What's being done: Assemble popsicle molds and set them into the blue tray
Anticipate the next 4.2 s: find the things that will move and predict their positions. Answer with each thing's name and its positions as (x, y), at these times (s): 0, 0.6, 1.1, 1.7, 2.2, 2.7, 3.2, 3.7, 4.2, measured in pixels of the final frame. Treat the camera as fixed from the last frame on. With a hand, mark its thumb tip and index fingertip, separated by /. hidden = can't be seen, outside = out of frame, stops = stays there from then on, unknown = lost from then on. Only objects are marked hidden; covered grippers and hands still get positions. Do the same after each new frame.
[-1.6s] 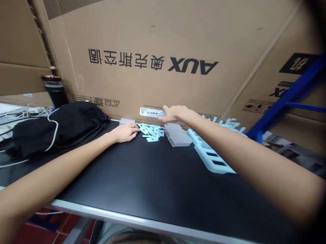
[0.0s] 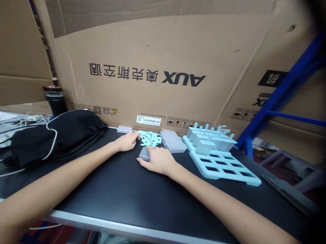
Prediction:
translucent popsicle mold: (145, 153) (136, 148) (119, 134) (126, 135) stops
translucent popsicle mold: (203, 148) (203, 148) (203, 148) (203, 148) (202, 147) (203, 146) (204, 131) (155, 123) (151, 120)
blue popsicle stick lid: (206, 142) (206, 142) (206, 142) (206, 142) (203, 140) (204, 139) (203, 121) (152, 125) (148, 131)
left hand: (134, 141)/(140, 140) (125, 127)/(126, 126) (123, 138)/(123, 136) (124, 139)/(131, 135) (126, 138)/(129, 133) stops
right hand: (139, 159)/(148, 153) (137, 155)/(137, 145) (194, 129)/(198, 118) (192, 148)/(206, 157) (193, 147)/(205, 157) (195, 145)/(206, 154) (195, 133)/(203, 126) (150, 128)/(156, 122) (147, 127)/(152, 114)

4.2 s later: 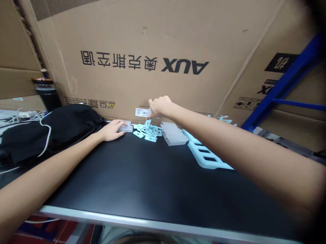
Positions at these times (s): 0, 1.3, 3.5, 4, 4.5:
translucent popsicle mold: (151, 113) (125, 135) stops
left hand: (125, 132)/(127, 126) (121, 125)/(121, 123) (124, 129)/(124, 126) stops
right hand: (146, 120)/(151, 106) (130, 138)/(130, 137) unknown

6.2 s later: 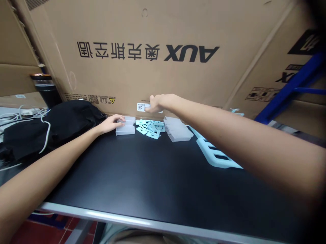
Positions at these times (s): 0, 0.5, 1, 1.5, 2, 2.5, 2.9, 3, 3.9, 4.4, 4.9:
left hand: (124, 124)/(125, 121) (121, 121)/(117, 114) (120, 121)/(118, 113) (120, 121)/(120, 112) (119, 121)/(123, 114) (119, 121)/(122, 113) (120, 120)/(121, 119) (120, 119)/(122, 120) (120, 118)/(121, 119) (120, 121)/(121, 120) (120, 121)/(120, 120)

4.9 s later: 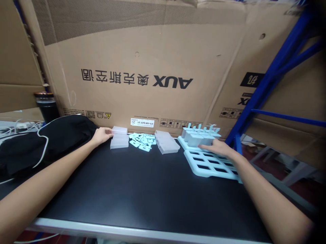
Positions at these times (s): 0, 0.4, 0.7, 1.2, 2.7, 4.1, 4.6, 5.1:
translucent popsicle mold: (206, 142) (207, 142) (207, 142) (207, 143) (156, 131) (119, 134) stops
blue popsicle stick lid: (208, 136) (209, 135) (208, 136) (209, 135) (150, 131) hidden hidden hidden
left hand: (115, 135)/(115, 134) (114, 135)/(115, 133) (113, 135)/(113, 132) (116, 133)/(112, 129) (148, 133)/(148, 134) (111, 128)/(110, 131) (116, 131)/(111, 127) (148, 163)/(146, 163)

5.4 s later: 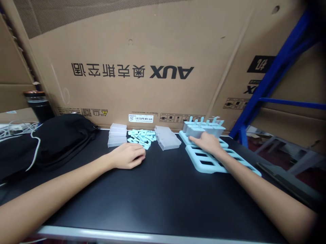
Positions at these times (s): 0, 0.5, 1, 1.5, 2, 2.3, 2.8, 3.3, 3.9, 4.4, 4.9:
translucent popsicle mold: (196, 135) (196, 133) (169, 121) (148, 123) (129, 130) (115, 135) (116, 139) stops
translucent popsicle mold: hidden hidden hidden hidden hidden (214, 133) (214, 133) (214, 133) (216, 131) (213, 121) (209, 109)
blue popsicle stick lid: (198, 128) (198, 126) (165, 118) hidden hidden hidden hidden hidden hidden hidden hidden
blue popsicle stick lid: hidden hidden hidden hidden hidden (216, 127) (216, 127) (216, 127) (218, 125) (217, 114) (215, 99)
left hand: (142, 157)/(141, 159) (142, 155)/(143, 155) (141, 153)/(142, 151) (120, 132)/(118, 130) (112, 145)/(110, 130) (113, 149)/(110, 128) (114, 146)/(115, 139) (117, 148)/(120, 140) (155, 149)/(155, 142) (157, 140)/(155, 135) (157, 138)/(151, 135)
right hand: (189, 137)/(197, 143) (189, 136)/(203, 133) (168, 128)/(171, 119) (144, 128)/(151, 121) (130, 136)/(128, 126) (113, 140)/(114, 133) (136, 124)/(135, 118) (212, 131)/(225, 126) (210, 135)/(214, 136) unknown

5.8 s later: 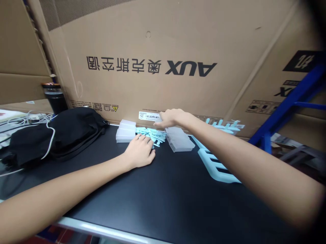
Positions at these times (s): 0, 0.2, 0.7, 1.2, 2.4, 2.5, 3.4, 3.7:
translucent popsicle mold: (160, 119) (161, 118) (126, 119) (127, 120) (129, 121) stops
translucent popsicle mold: hidden hidden (222, 135) (222, 135) (222, 135) (222, 135) (236, 118) (171, 121)
blue popsicle stick lid: hidden hidden (224, 129) (224, 129) (224, 129) (224, 129) (237, 107) (164, 121)
left hand: (155, 150)/(150, 147) (157, 150)/(153, 146) (113, 116)/(114, 116) (120, 118)/(118, 120) (164, 141)/(163, 137) (167, 138)/(165, 135) (163, 152)/(158, 146) (156, 155)/(153, 150)
right hand: (156, 126)/(161, 119) (160, 124)/(161, 115) (126, 123)/(125, 114) (130, 121)/(130, 115) (216, 137)/(217, 140) (215, 138)/(216, 139) (226, 116)/(235, 114) (169, 124)/(173, 118)

